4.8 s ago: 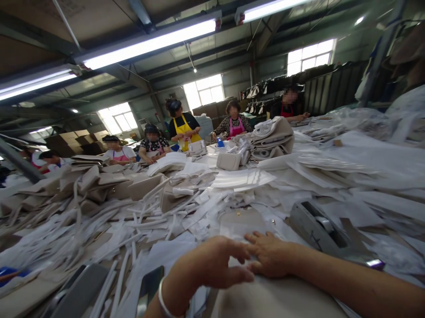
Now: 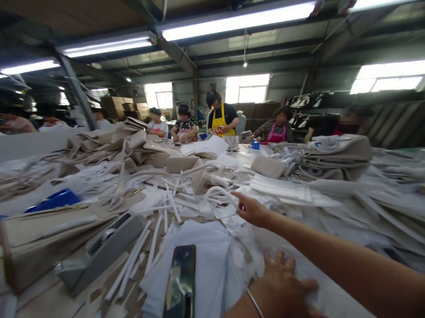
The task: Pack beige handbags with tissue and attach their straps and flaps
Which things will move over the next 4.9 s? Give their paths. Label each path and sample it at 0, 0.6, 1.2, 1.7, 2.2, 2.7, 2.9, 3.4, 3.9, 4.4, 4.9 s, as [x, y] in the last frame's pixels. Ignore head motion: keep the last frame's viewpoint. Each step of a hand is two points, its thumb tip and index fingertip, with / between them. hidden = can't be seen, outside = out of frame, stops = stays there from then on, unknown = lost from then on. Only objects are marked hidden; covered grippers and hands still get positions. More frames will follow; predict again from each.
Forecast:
thin white foam strip: [222, 193] [293, 250] [307, 256] [304, 256] [299, 254] [294, 249] [287, 248] [294, 226] [292, 259] [298, 259] [306, 262]
right hand: [239, 211]/[231, 201] [325, 262]/[311, 261] [330, 264]/[325, 266] [315, 271]/[309, 272] [316, 264]/[311, 269] [306, 254]/[297, 253] [307, 261]/[297, 256] [308, 237]/[303, 238] [309, 270]/[304, 270] [312, 267]/[305, 268] [311, 268]/[310, 274]

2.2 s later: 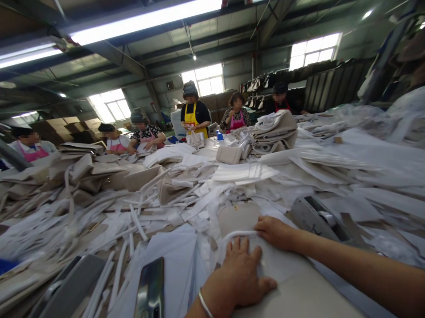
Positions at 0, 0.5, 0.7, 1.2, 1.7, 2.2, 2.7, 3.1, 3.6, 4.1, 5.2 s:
thin white foam strip: [239, 233] [236, 229] [235, 229] [234, 210] [240, 237] [242, 236] [246, 236] [236, 236] [245, 235] stops
left hand: [280, 286]/[260, 249] [281, 288]/[266, 254] [282, 289]/[267, 254] [290, 306]/[275, 263] [287, 298]/[271, 268] [231, 239]/[234, 244] [240, 238]/[241, 239] [268, 256]/[254, 236] [269, 261]/[257, 237] stops
right hand: [259, 233]/[258, 238] [249, 229]/[245, 230] [254, 233]/[248, 231] [248, 214]/[248, 215] [256, 240]/[255, 241] [257, 237]/[254, 239] [257, 238]/[258, 242] [258, 239]/[258, 242] [274, 229]/[277, 235] [272, 230]/[271, 235] [243, 216]/[242, 213]

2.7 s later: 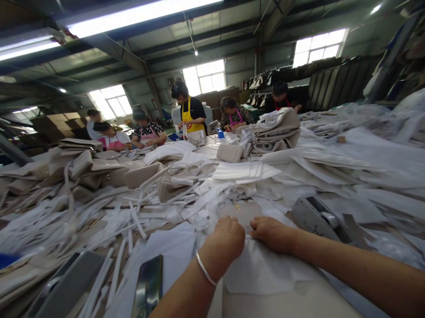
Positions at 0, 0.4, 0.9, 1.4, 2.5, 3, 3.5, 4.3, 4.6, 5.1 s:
beige handbag with gold clasp: [272, 283] [272, 283] [272, 283] [272, 283] [272, 283] [265, 273] [271, 294] [258, 317] outside outside
thin white foam strip: [246, 237] [235, 236] [245, 235] [245, 236] [244, 235] [244, 235] hidden hidden hidden hidden
left hand: [240, 238]/[241, 239] [267, 257]/[254, 236] [269, 262]/[256, 238] [269, 260]/[255, 235] [270, 262]/[255, 236] [269, 261]/[255, 238] [270, 263]/[256, 235] [234, 275]/[221, 256] [236, 279]/[227, 255] [236, 279]/[226, 256]
right hand: [257, 238]/[258, 242] [257, 239]/[257, 242] [274, 229]/[277, 235] [272, 231]/[271, 235] [243, 216]/[242, 212] [235, 204]/[236, 196] [252, 232]/[254, 237] [258, 257]/[270, 270] [258, 258]/[266, 265] [261, 268]/[261, 271]

